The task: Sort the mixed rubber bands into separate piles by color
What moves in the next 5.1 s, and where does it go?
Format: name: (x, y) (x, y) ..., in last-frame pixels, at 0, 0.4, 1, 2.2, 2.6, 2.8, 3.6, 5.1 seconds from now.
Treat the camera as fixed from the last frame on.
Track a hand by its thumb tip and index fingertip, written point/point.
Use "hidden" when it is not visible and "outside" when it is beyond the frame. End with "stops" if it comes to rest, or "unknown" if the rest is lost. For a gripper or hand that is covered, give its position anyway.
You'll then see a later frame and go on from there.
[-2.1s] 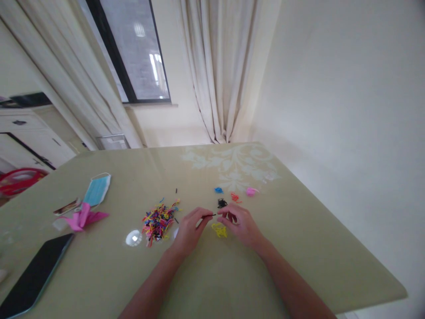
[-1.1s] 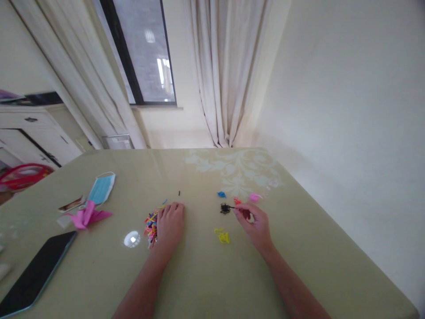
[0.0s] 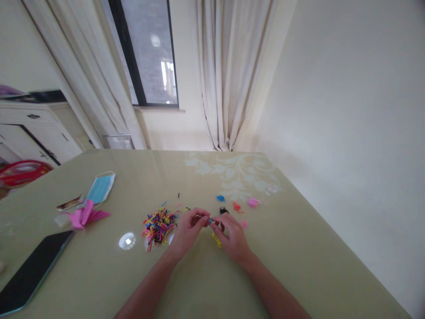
blue rubber band: (210, 221) (211, 221) (222, 223) (223, 195) hidden hidden hidden hidden
yellow rubber band: hidden hidden hidden hidden (208, 216) (211, 219) (218, 220) (220, 233)
left hand: (209, 217)/(210, 217) (209, 216)/(209, 215) (202, 211)/(202, 211) (203, 212)/(203, 211) (207, 215)/(206, 215) (209, 218)/(209, 218) (189, 215)/(191, 213) (188, 219)/(190, 220)
right hand: (212, 224)/(210, 223) (214, 223)/(210, 223) (225, 224)/(223, 227) (224, 192)/(222, 193) (217, 212)/(215, 211) (214, 218)/(212, 221) (227, 225)/(220, 222) (223, 231)/(222, 235)

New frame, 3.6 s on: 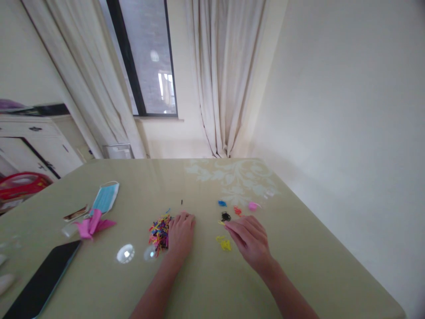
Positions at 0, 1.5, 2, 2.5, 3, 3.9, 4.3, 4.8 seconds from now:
yellow rubber band: (222, 223) (223, 237) hidden hidden hidden hidden hidden hidden
right hand: (230, 228)/(223, 225) (225, 235)/(224, 239) stops

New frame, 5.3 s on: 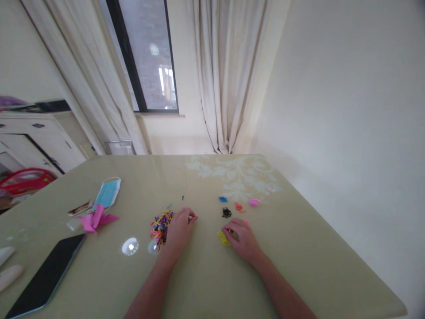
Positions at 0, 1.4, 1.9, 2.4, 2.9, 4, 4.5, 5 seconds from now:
black rubber band: (191, 218) (229, 220) (229, 201) (225, 210) hidden hidden hidden hidden
yellow rubber band: hidden hidden hidden hidden (215, 222) (224, 225) (224, 234) hidden
left hand: (194, 217)/(194, 219) (207, 215)/(209, 217) (198, 219)/(199, 220) (210, 219)/(211, 219) (213, 222)/(213, 222) (184, 215)/(185, 216) (187, 209)/(188, 210) (208, 219)/(209, 219)
right hand: (224, 228)/(224, 234) (231, 221)/(228, 221) (234, 202)/(231, 204) (227, 209)/(223, 211) (217, 219)/(217, 224) (227, 224)/(224, 227) (227, 231)/(227, 238) (215, 229)/(214, 222)

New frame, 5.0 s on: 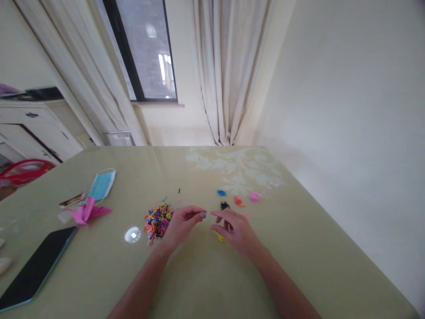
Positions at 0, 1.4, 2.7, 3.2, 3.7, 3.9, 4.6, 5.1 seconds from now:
blue rubber band: (203, 215) (223, 190) hidden hidden hidden hidden hidden hidden
red-orange rubber band: hidden hidden (211, 213) (215, 240) (240, 198) (240, 199) hidden hidden
left hand: (205, 214)/(206, 213) (181, 207)/(184, 209) (205, 216)/(206, 211) (173, 210)/(178, 209) (177, 206)/(179, 207) (179, 203)/(180, 204) (176, 202)/(180, 200) (182, 202)/(186, 200)
right hand: (212, 225)/(211, 217) (226, 187)/(228, 191) (217, 215)/(216, 217) (230, 243)/(218, 244) (244, 195)/(241, 198) (244, 198)/(241, 200) (219, 210)/(216, 211) (214, 215)/(212, 216)

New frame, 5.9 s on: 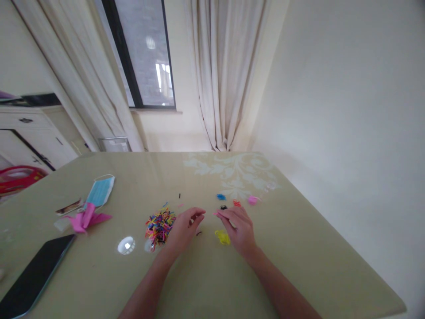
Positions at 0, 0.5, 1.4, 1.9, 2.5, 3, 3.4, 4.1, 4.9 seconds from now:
pink rubber band: (216, 214) (232, 215) (244, 219) hidden hidden hidden hidden hidden hidden
pink rubber band: hidden hidden hidden (199, 214) (215, 213) (225, 225) (246, 219) hidden hidden
black rubber band: hidden hidden hidden hidden hidden hidden hidden (211, 215) (232, 209)
left hand: (202, 216)/(205, 215) (196, 231)/(197, 232) (185, 211)/(188, 212) (199, 212)/(197, 212) (191, 217)/(193, 216) (188, 217)/(190, 218) (193, 212)/(197, 211) (210, 215)/(209, 213) (180, 212)/(181, 205)
right hand: (219, 215)/(214, 214) (238, 217)/(233, 215) (248, 215)/(243, 214) (202, 217)/(203, 212) (217, 216)/(212, 215) (235, 233)/(227, 232) (253, 221)/(248, 220) (236, 219)/(233, 212) (239, 210)/(234, 214)

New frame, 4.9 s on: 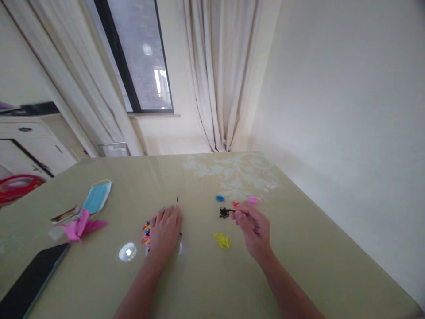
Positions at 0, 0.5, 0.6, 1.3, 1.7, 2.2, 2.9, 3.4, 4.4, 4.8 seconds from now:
black rubber band: (230, 210) (226, 202) (224, 207) hidden hidden hidden hidden hidden hidden hidden
pink rubber band: hidden hidden hidden (203, 214) (219, 219) (225, 216) (244, 214) hidden hidden hidden
blue rubber band: hidden hidden hidden hidden hidden hidden hidden (178, 214) (211, 222) (240, 210)
left hand: (178, 215)/(180, 209) (177, 212)/(181, 212) (178, 211)/(182, 211) (201, 215)/(202, 209) (200, 217)/(200, 209) (174, 215)/(175, 217) (171, 210)/(177, 209) (177, 207)/(179, 205) (211, 220)/(210, 217) (193, 215)/(194, 209)
right hand: (238, 211)/(232, 216) (230, 204)/(227, 204) (229, 205)/(226, 206) (210, 217)/(210, 213) (217, 213)/(216, 214) (229, 213)/(227, 209) (242, 212)/(243, 213) (243, 209)/(243, 211) (214, 224)/(214, 226) (242, 212)/(243, 215)

